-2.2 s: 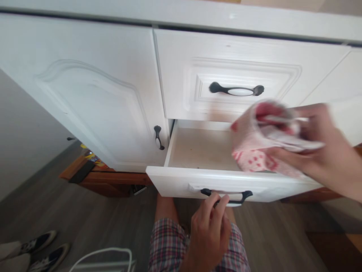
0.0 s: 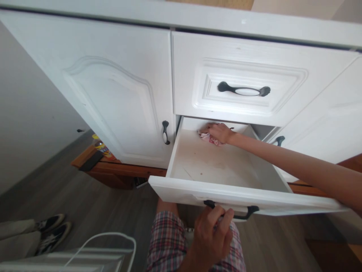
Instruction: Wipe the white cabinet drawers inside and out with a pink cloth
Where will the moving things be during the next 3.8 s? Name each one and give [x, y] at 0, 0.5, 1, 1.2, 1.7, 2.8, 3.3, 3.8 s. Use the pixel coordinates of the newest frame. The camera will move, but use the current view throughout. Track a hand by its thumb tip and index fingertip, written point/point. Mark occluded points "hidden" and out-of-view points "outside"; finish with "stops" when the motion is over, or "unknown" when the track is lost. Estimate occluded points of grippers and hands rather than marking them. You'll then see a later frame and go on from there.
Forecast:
pink patterned cloth: [209, 136] [231, 140] [227, 162] [224, 180] [189, 130] hidden [255, 184] [237, 136]
right hand: [216, 137]/[202, 132] [230, 146]/[224, 138] unknown

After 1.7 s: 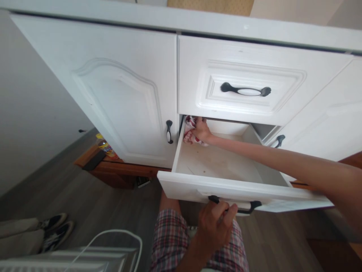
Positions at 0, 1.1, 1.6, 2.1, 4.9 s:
pink patterned cloth: [191, 130] hidden [256, 181] [238, 135] hidden
white drawer with black handle: [234, 192] [234, 194] [234, 193] [235, 194] [221, 138]
left hand: [226, 216]/[235, 207] [226, 212]/[233, 210] [223, 213]/[234, 208] [223, 217]/[233, 206] [218, 153]/[221, 139]

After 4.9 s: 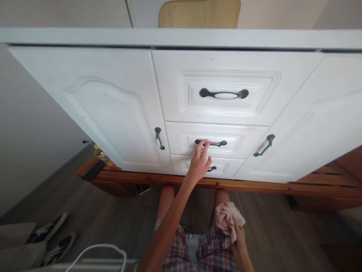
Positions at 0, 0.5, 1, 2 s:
pink patterned cloth: hidden [268, 148] [179, 149] [239, 201]
left hand: [209, 157]/[210, 143] [166, 208]/[165, 201] [165, 216]/[162, 207] [200, 180]/[204, 169]

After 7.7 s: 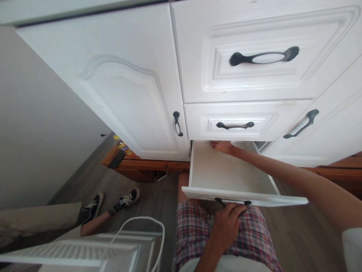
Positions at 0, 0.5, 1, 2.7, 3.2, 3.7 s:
pink patterned cloth: [215, 144] hidden hidden [335, 191] [268, 190] [254, 151]
white drawer with black handle: [235, 198] [234, 197] [230, 197] [226, 172] [224, 152] [223, 152]
left hand: [235, 219]/[245, 207] [231, 217]/[243, 206] [231, 217]/[242, 206] [228, 186]/[236, 179] [224, 163]/[232, 154] [210, 176]/[215, 168]

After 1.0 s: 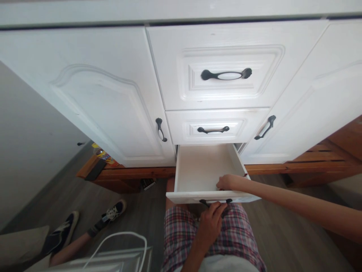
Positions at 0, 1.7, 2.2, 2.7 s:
pink patterned cloth: hidden [296, 182] [247, 187] [233, 152]
white drawer with black handle: [214, 197] [209, 173] [208, 154] [207, 155]
left hand: [216, 216]/[225, 205] [212, 187]/[219, 179] [208, 165]/[215, 156] [195, 179]/[200, 170]

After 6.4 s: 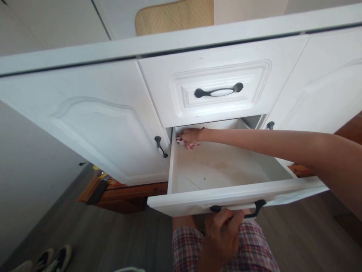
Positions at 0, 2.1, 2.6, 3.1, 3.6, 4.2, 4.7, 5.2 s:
pink patterned cloth: hidden [217, 138] [245, 171] [208, 151] [183, 137] [202, 134] hidden hidden
white drawer with black handle: [235, 198] [238, 195] [236, 193] [236, 193] [238, 191] [236, 191] stops

